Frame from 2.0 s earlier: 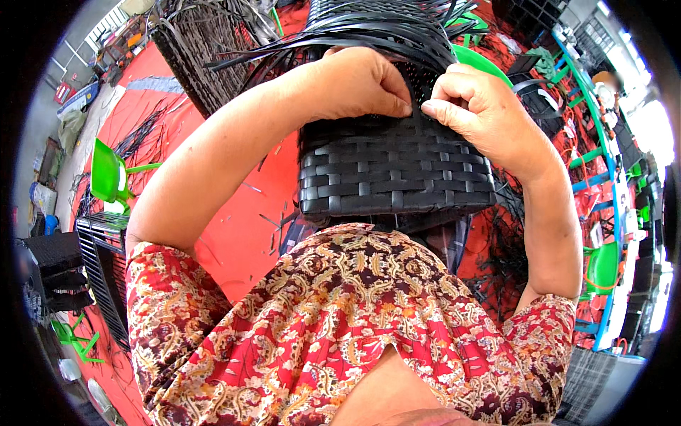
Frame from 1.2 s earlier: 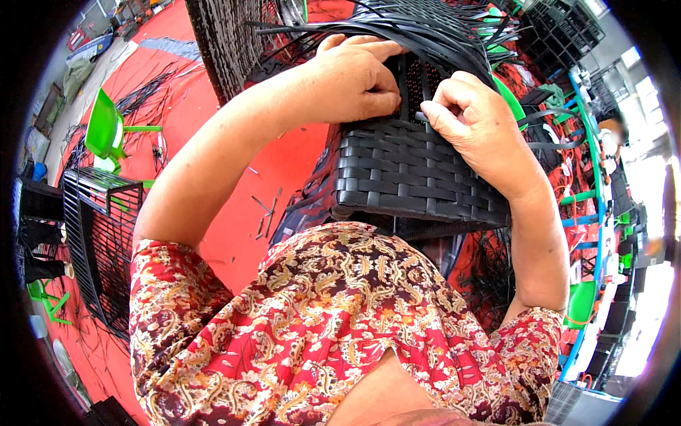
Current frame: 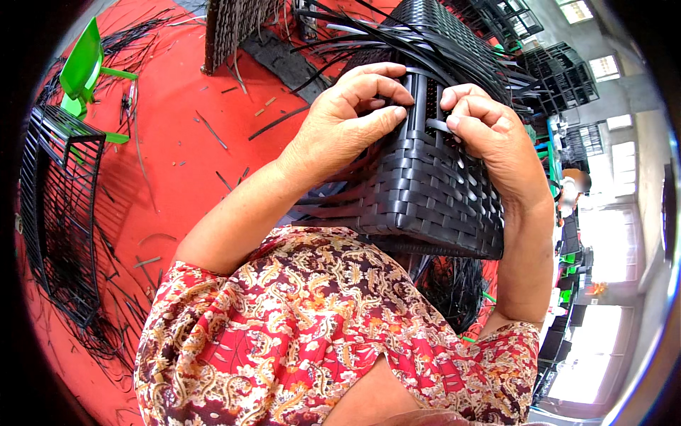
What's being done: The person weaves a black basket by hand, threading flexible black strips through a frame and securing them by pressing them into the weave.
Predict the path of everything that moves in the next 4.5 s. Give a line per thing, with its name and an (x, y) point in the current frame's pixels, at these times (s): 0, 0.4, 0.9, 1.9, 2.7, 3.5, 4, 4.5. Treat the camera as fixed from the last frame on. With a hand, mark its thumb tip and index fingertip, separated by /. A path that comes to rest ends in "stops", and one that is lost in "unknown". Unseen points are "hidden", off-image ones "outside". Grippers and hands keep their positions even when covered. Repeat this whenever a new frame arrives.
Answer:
black woven basket: (424, 138) (422, 140) (412, 143) (397, 153) (399, 157) (402, 151) (438, 136) (466, 147)
flexible black weaving strip: (437, 126) (434, 129) (417, 128) (393, 117) (421, 138) (381, 160) (344, 160) hidden
left hand: (400, 114)/(409, 102) (400, 118)/(408, 104) (411, 125)/(403, 125) (375, 119)/(380, 120) (412, 141)/(426, 132) (332, 180)/(326, 181) (301, 179)/(308, 169) (381, 165)/(399, 128)
right hand: (451, 120)/(462, 137) (444, 127)/(453, 139) (432, 128)/(449, 129) (412, 120)/(424, 121) (429, 129)/(444, 131) (499, 128)/(500, 123) (438, 236)/(467, 158) (400, 242)/(435, 171)

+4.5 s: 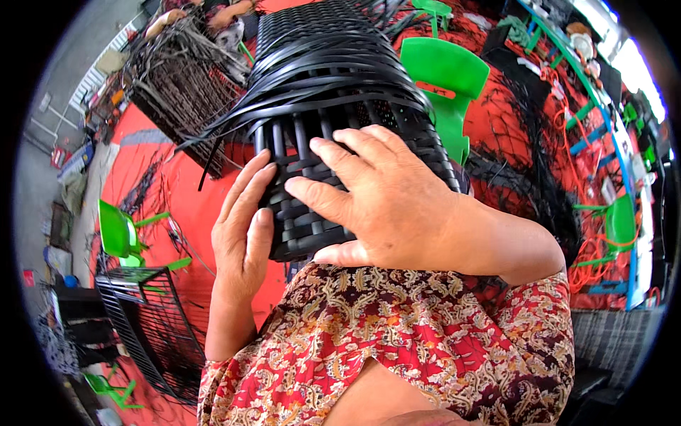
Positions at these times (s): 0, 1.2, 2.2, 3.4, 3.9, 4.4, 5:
black woven basket: (335, 128) (327, 142) (307, 139) (304, 138) (306, 136) (312, 139) (323, 128)
flexible black weaving strip: hidden (445, 115) (422, 136) (378, 132) (370, 124) (372, 123) (359, 96)
left hand: (265, 208)/(270, 167) (321, 116)/(335, 104) (324, 130)/(330, 115) (333, 127)/(333, 117) (343, 123)/(343, 118) (356, 126)/(355, 118) (353, 90)/(355, 94)
right hand: (328, 251)/(304, 180) (558, 98)/(562, 112) (465, 140)/(465, 144) (404, 129)/(422, 135) (383, 124)/(411, 135) (383, 124)/(405, 134) (366, 97)/(384, 111)

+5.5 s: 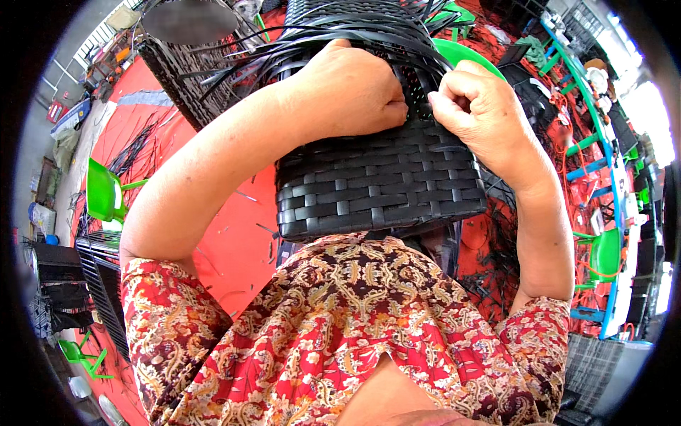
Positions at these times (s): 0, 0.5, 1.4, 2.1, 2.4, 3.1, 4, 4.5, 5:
black woven basket: (375, 128) (376, 130) (376, 129) (357, 132) (357, 129) (341, 133) (354, 145) (337, 160) (340, 172)
flexible black weaving strip: (419, 110) (424, 106) (400, 104) (366, 77) (365, 97) (367, 81) (384, 102) (368, 100) (352, 121)
left hand: (394, 113)/(385, 105) (414, 114)/(407, 110) (361, 111)/(356, 105) (334, 89)/(338, 95) (318, 115)/(321, 99) (319, 99)/(321, 95) (347, 129)/(354, 116) (330, 124)/(333, 127) (305, 144)/(322, 146)
right hand: (434, 99)/(456, 111) (425, 105)/(440, 105) (393, 99)/(412, 97) (352, 91)/(366, 99) (356, 107)/(373, 110) (345, 87)/(345, 80) (353, 107)/(370, 105) (320, 107)/(332, 97) (325, 126)/(336, 115)

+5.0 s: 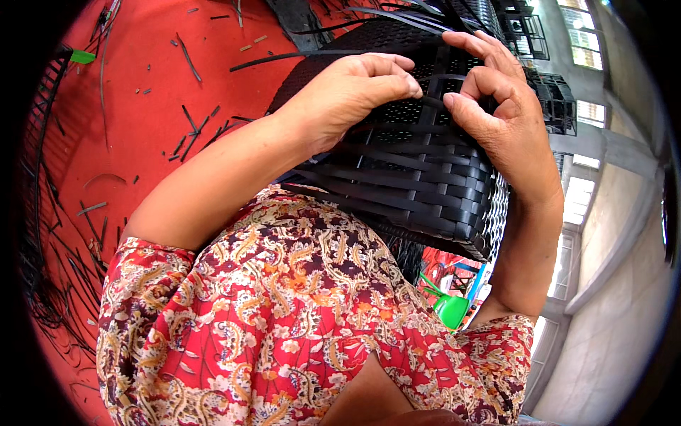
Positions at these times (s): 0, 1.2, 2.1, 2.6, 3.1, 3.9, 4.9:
black woven basket: (420, 138) (440, 141) (483, 136) (491, 132) (506, 149) (480, 117) (448, 115)
flexible black weaving strip: (432, 101) (422, 118) (307, 108) hidden hidden hidden hidden
flexible black weaving strip: hidden hidden hidden hidden (501, 171) (480, 175) (495, 168)
left hand: (419, 87)/(418, 101) (425, 124)/(427, 119) (273, 74)/(278, 64) (424, 149)/(449, 103) (488, 118)/(493, 105) (498, 108)/(496, 104) (470, 137)/(469, 128)
right hand: (457, 99)/(477, 106) (440, 108)/(459, 110) (484, 210)/(508, 181) (428, 233)/(481, 169) (495, 181)/(501, 178) (535, 251)/(538, 235) (520, 173)/(526, 184)

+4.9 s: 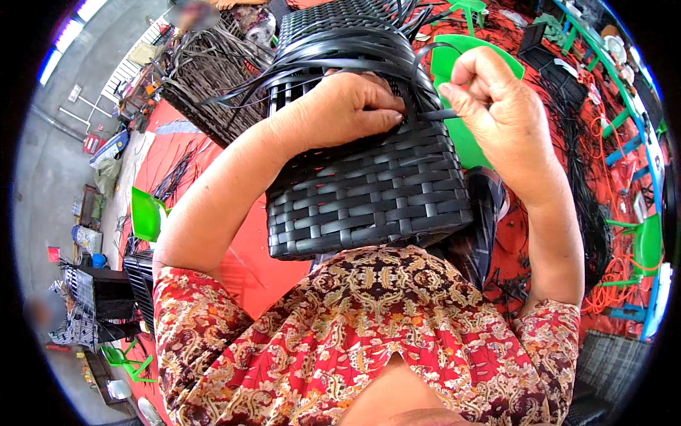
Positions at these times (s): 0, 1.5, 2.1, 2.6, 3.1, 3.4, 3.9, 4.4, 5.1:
black woven basket: (360, 136) (374, 124) (374, 128) (374, 123) (376, 128) (364, 123) (359, 127) (357, 125) (351, 136)
flexible black weaving strip: (436, 115) hidden (355, 83) (369, 102) (358, 113) (332, 101) (324, 117) (336, 125) (333, 125)
left hand: (394, 122)/(396, 111) (347, 96)/(353, 99) (346, 83)/(352, 87) (352, 105)/(355, 99) (341, 118)/(347, 109) (319, 99)/(325, 99) (308, 119)/(307, 110) (314, 134)/(314, 126) (320, 128)/(320, 122)
right hand: (444, 91)/(464, 89) (384, 106)/(383, 101) (357, 90)/(364, 95) (371, 104)/(369, 91) (361, 108)/(366, 99) (338, 92)/(344, 94) (325, 112)/(331, 107) (333, 121)/(340, 120) (337, 121)/(333, 113)

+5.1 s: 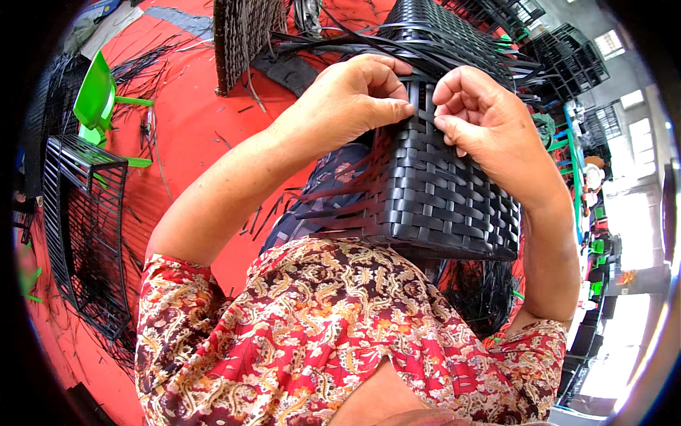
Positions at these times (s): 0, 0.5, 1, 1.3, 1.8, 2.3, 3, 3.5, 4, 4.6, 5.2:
black woven basket: (436, 138) (435, 137) (416, 136) (413, 144) (418, 148) (419, 154) (409, 155) (413, 150) (428, 145) (469, 150) (440, 150)
flexible black weaving strip: (426, 117) (419, 110) (384, 96) (401, 96) (406, 108) (438, 109) (410, 126) (398, 158) hidden hidden hidden
left hand: (407, 110)/(403, 102) (407, 104)/(400, 104) (371, 92)/(363, 97) (378, 113)/(382, 108) (425, 130)/(432, 132) (434, 137)/(443, 137) (390, 135)/(390, 141) (350, 188)/(350, 191) (424, 133)/(434, 99) (411, 111)/(429, 105) (424, 125)/(420, 119)
right hand: (441, 120)/(441, 111) (434, 108)/(436, 98) (402, 96)/(406, 89) (407, 95)/(428, 99) (416, 101)/(437, 100) (437, 107)/(455, 112) (483, 109)/(486, 101) (489, 171)/(493, 132) (464, 196)/(475, 130) (516, 174)/(516, 161) (479, 147)/(472, 126)

